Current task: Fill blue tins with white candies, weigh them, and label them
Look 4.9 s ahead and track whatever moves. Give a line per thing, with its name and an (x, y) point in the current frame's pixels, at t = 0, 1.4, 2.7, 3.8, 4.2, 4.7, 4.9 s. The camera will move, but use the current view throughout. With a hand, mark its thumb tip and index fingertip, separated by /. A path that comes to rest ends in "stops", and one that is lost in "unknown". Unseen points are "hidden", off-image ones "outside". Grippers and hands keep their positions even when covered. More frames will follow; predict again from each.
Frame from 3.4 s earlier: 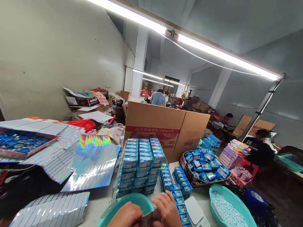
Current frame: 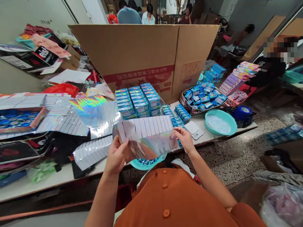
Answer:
holographic label sheet: (146, 137) (149, 140) (156, 147) (165, 143) (164, 149) (154, 148) (152, 156)
left hand: (129, 138)/(127, 133) (131, 147)/(128, 136) (152, 144)/(151, 132) unknown
right hand: (174, 132)/(173, 129) (176, 143)/(171, 131) (167, 140)/(165, 140) (169, 139)/(166, 140) (166, 142)/(163, 140) (171, 138)/(171, 138) (169, 144)/(169, 140)

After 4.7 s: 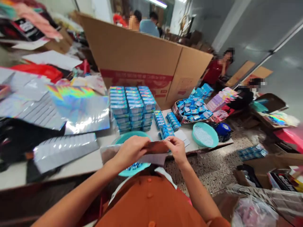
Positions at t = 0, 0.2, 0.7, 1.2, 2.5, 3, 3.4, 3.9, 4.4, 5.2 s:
holographic label sheet: (147, 151) (147, 159) (147, 158) (121, 164) (144, 174) (133, 153) (136, 143) stops
holographic sticker strip: hidden hidden hidden hidden (162, 152) (170, 144) (170, 145) (169, 145) (169, 140) (170, 142)
left hand: (150, 151)/(150, 149) (147, 151)/(148, 153) (150, 153)/(150, 149) (154, 155)/(154, 156) (159, 153)/(159, 156) (145, 136)/(145, 137) (151, 139)/(151, 135) (164, 144)/(165, 145) (166, 140)/(165, 141) (167, 142)/(166, 142)
right hand: (163, 143)/(163, 144) (160, 149)/(161, 146) (158, 151)/(159, 152) (161, 154)/(156, 153) (166, 157)/(162, 155) (176, 143)/(175, 144) (177, 143)/(176, 144) (173, 143)/(173, 144) (172, 138)/(172, 140) (173, 139)/(173, 141)

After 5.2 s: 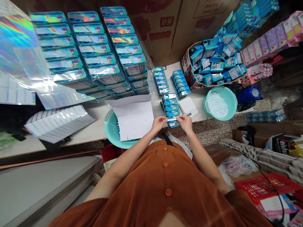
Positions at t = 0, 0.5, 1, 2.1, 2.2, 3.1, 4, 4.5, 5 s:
holographic label sheet: (133, 117) (133, 117) (133, 117) (134, 125) (131, 130) (118, 146) (119, 150) (123, 154) (116, 149)
left hand: (168, 120)/(167, 119) (169, 119)/(167, 119) (163, 118)/(161, 119) (112, 141)/(116, 141) (112, 149)/(115, 148) (126, 162)/(131, 159) (123, 158)/(128, 156) (122, 160)/(128, 158) (124, 149)/(128, 147)

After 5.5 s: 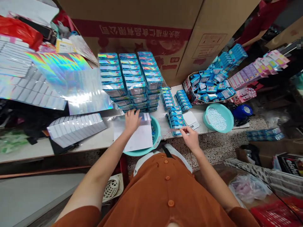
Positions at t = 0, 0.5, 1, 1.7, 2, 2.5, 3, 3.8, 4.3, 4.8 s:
holographic label sheet: (134, 132) (134, 128) (134, 128) (134, 128) (134, 128) (134, 128) (136, 128) (133, 142) (135, 142) (143, 145)
holographic sticker strip: (177, 131) (178, 124) (177, 122) (177, 121) (177, 122) (177, 122) hidden hidden hidden hidden
left hand: (142, 117)/(142, 112) (175, 123)/(173, 124) (175, 121)/(173, 123) (174, 121)/(173, 123) (175, 121)/(173, 123) (167, 122)/(165, 122) (123, 118)/(116, 116) (113, 146)/(107, 145) (108, 139)/(107, 139) (134, 147)/(133, 135)
right hand: (181, 130)/(180, 131) (184, 123)/(183, 124) (182, 121)/(181, 123) (181, 121)/(181, 122) (181, 121)/(181, 122) (181, 121)/(186, 122) (180, 122)/(181, 121) (156, 145)/(153, 126) (159, 135)/(157, 130) (158, 140)/(157, 140)

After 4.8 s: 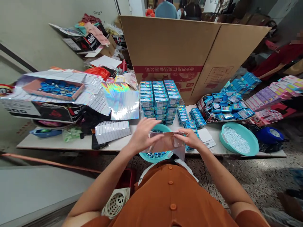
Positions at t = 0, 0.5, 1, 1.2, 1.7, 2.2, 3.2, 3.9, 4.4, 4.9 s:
holographic label sheet: (162, 142) (163, 145) (160, 147) (160, 148) (152, 141) (148, 139) stops
left hand: (158, 135)/(159, 127) (171, 134)/(169, 140) (167, 132)/(163, 141) (167, 132)/(164, 141) (160, 125)/(159, 128) (183, 128)/(182, 128) (186, 123)/(186, 128) (187, 128)/(186, 129) (188, 128)/(186, 129) (187, 131)/(185, 134)
right hand: (175, 135)/(174, 138) (175, 136)/(169, 128) (172, 139)/(167, 132) (173, 138)/(168, 133) (194, 129)/(192, 129) (199, 128)/(198, 130) (195, 127)/(194, 129) (194, 129)/(193, 130) (194, 129)/(194, 130) (193, 130)/(199, 129)

